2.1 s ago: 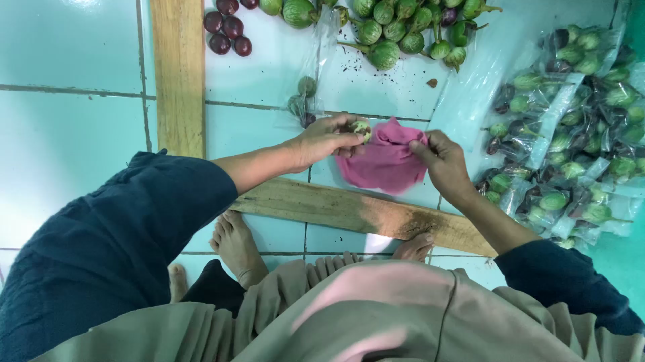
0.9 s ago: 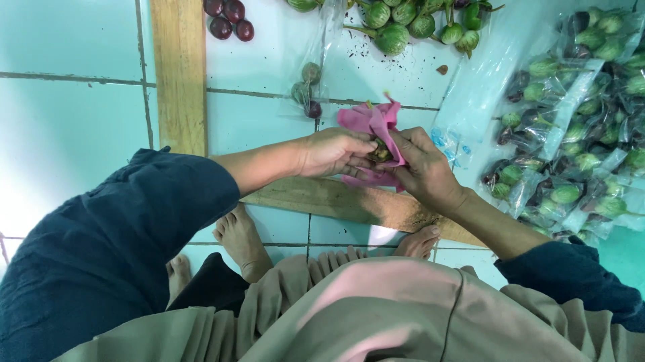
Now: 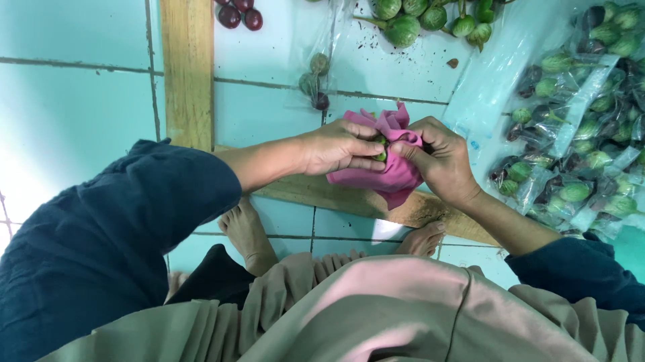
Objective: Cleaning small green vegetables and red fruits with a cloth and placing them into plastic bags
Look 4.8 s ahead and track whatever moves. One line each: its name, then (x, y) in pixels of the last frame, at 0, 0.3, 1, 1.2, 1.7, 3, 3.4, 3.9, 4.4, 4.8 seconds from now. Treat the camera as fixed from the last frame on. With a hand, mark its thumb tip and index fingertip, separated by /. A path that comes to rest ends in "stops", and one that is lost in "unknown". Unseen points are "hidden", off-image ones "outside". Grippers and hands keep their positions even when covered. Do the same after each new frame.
small green eggplant: (379, 150) (370, 150) (362, 172) (359, 164) (362, 155) (350, 132) (377, 61) outside outside (340, 50)
clear plastic bag of small eggplants: (316, 76) (316, 76) (316, 76) (316, 76) (316, 76) (316, 76) (316, 76) (315, 80) (300, 80) (293, 85)
left hand: (386, 150)/(389, 139) (375, 149)/(377, 140) (372, 181)/(371, 178) (368, 171)/(372, 162) (370, 172)/(374, 132) (354, 142)/(360, 117) (378, 69)/(384, 35) outside (343, 27)/(332, 22) (325, 28)/(321, 40)
right hand: (393, 146)/(401, 144) (411, 135)/(414, 142) (371, 175)/(378, 167) (376, 168)/(380, 164) (375, 155)/(371, 152) (377, 148)/(377, 122) (393, 51)/(393, 56) outside outside (351, 33)/(348, 35)

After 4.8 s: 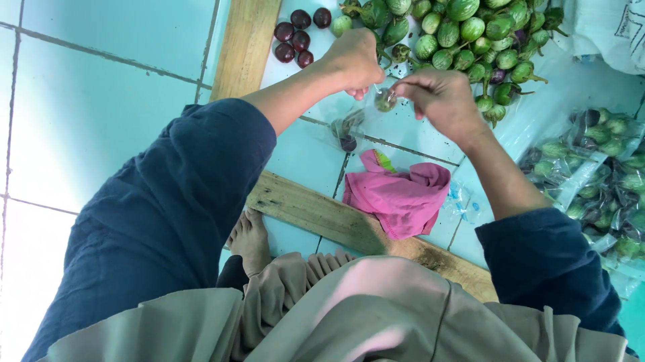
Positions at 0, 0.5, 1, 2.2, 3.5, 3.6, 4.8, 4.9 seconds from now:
clear plastic bag of small eggplants: (350, 125) (343, 124) (393, 58) (305, 109) (269, 98) (274, 100) (313, 110) (313, 109)
left hand: (375, 79)/(370, 87) (375, 83)/(365, 94) (370, 106)/(400, 26) (318, 105)/(326, 100) (312, 83)/(326, 88) (316, 88)/(326, 93) (316, 110)/(319, 109) (318, 109)/(319, 107)
right hand: (398, 88)/(395, 88) (368, 120)/(368, 105) (427, 88)/(431, 82) (337, 101)/(344, 97) (320, 88)/(332, 75) (298, 96)/(314, 82) (325, 121)/(333, 104) (327, 113)/(330, 105)

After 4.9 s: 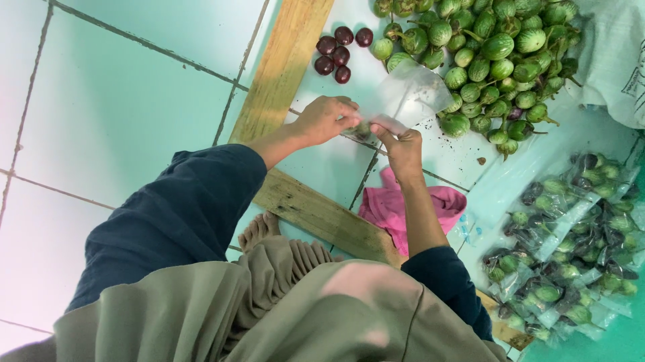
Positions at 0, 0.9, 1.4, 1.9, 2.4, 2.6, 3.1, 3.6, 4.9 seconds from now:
clear plastic bag of small eggplants: (369, 124) (355, 116) stops
left hand: (359, 121)/(359, 120) (327, 142)/(333, 141) (333, 138)/(328, 144) (323, 162)/(334, 149) (330, 142)/(332, 141) (324, 141)/(326, 124) (320, 148)/(334, 142) (333, 151)/(347, 138) (317, 142)/(326, 145)
right hand: (368, 127)/(371, 119) (359, 151)/(353, 144) (356, 161)/(345, 151) (352, 165)/(351, 155) (358, 150)/(366, 134) (366, 149)/(377, 131) (362, 155)/(359, 141) (360, 157)/(355, 146) (361, 149)/(358, 148)

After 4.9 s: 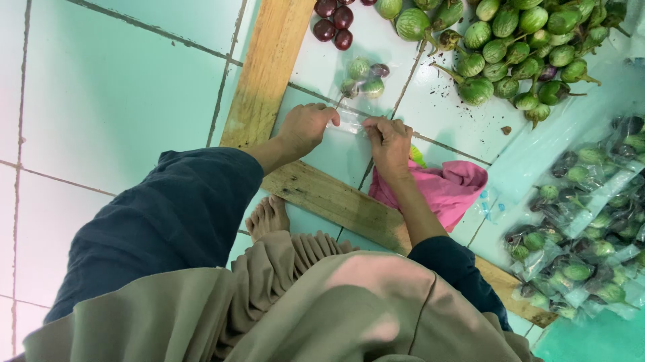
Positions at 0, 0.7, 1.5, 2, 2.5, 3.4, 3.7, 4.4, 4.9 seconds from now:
clear plastic bag of small eggplants: (362, 85) (361, 84) (362, 89) (358, 93) (362, 118) outside outside (607, 230) (619, 228)
left hand: (321, 120)/(331, 123) (328, 126)/(331, 111) (339, 103)/(328, 109) (338, 107)/(320, 125) (355, 97)/(353, 114) (539, 192)/(516, 213) (589, 220)/(560, 230) (622, 235)/(588, 212) (605, 238)/(588, 212)
right hand: (369, 126)/(365, 125) (362, 125)/(365, 125) (370, 116)/(380, 110) (354, 120)/(359, 124) (406, 113)/(405, 115) outside outside outside outside

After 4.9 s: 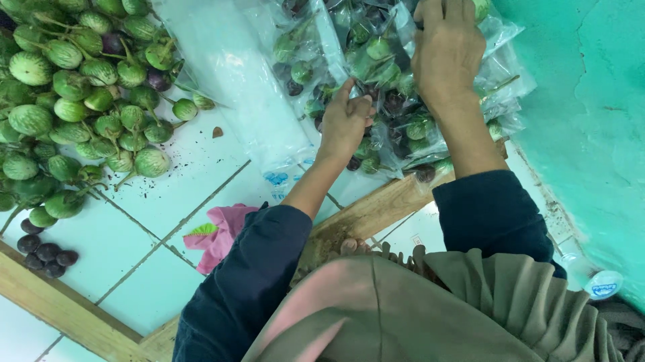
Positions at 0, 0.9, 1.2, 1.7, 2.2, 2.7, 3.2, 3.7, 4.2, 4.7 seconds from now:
pink cloth: (221, 235) (221, 235) (221, 235) (221, 235) (221, 235) (221, 235) (189, 270) (118, 315) (200, 279) (282, 242)
dark red round fruit: (53, 269) (53, 269) (53, 269) (53, 269) (53, 269) (68, 281) (85, 294) (142, 291) (205, 288) hidden
left hand: (368, 97)/(349, 79) (363, 96)/(340, 67) (360, 101)/(340, 70) (237, 180)/(239, 158) (128, 341)/(128, 320) (95, 275)/(68, 260) (103, 282)/(106, 264) (160, 285)/(171, 267) (217, 263)/(225, 247) (268, 238)/(274, 230)
right hand: (424, 32)/(425, 19) (404, 27)/outside (407, 22)/outside (364, 49)/(351, 27) (215, 140)/(198, 124) (219, 242)/(220, 213) (185, 256)/(188, 259) (132, 332)/(88, 332) (195, 293)/(192, 280) (280, 245)/(275, 237)

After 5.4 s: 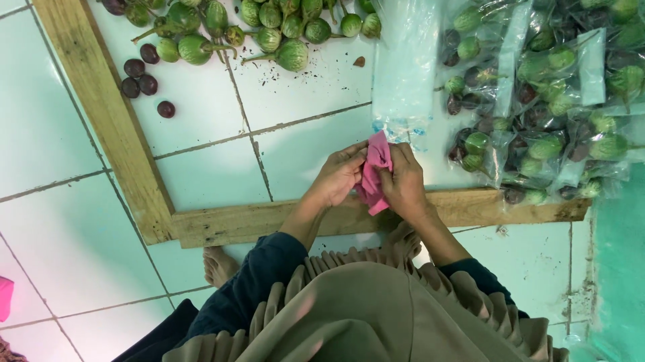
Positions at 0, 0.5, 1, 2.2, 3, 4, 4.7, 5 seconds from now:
pink cloth: (376, 171) (379, 168) (380, 167) (324, 106) (335, 145) (245, 178) (273, 158) (323, 153)
dark red round fruit: hidden (365, 152) (366, 146) (261, 103) (251, 95) (149, 100) (170, 97) (200, 90)
left hand: (367, 151)/(371, 143) (370, 143)/(370, 144) (374, 151)/(374, 136) (256, 109)/(259, 90) (244, 102)/(246, 83) (139, 109)/(136, 90) (159, 105)/(158, 85) (188, 97)/(187, 75)
right hand: (374, 163)/(380, 157) (376, 148)/(391, 150) (377, 156)/(387, 154) (319, 125)/(310, 110) (337, 168)/(315, 155) (228, 193)/(213, 195) (288, 165)/(251, 170) (338, 171)/(306, 159)

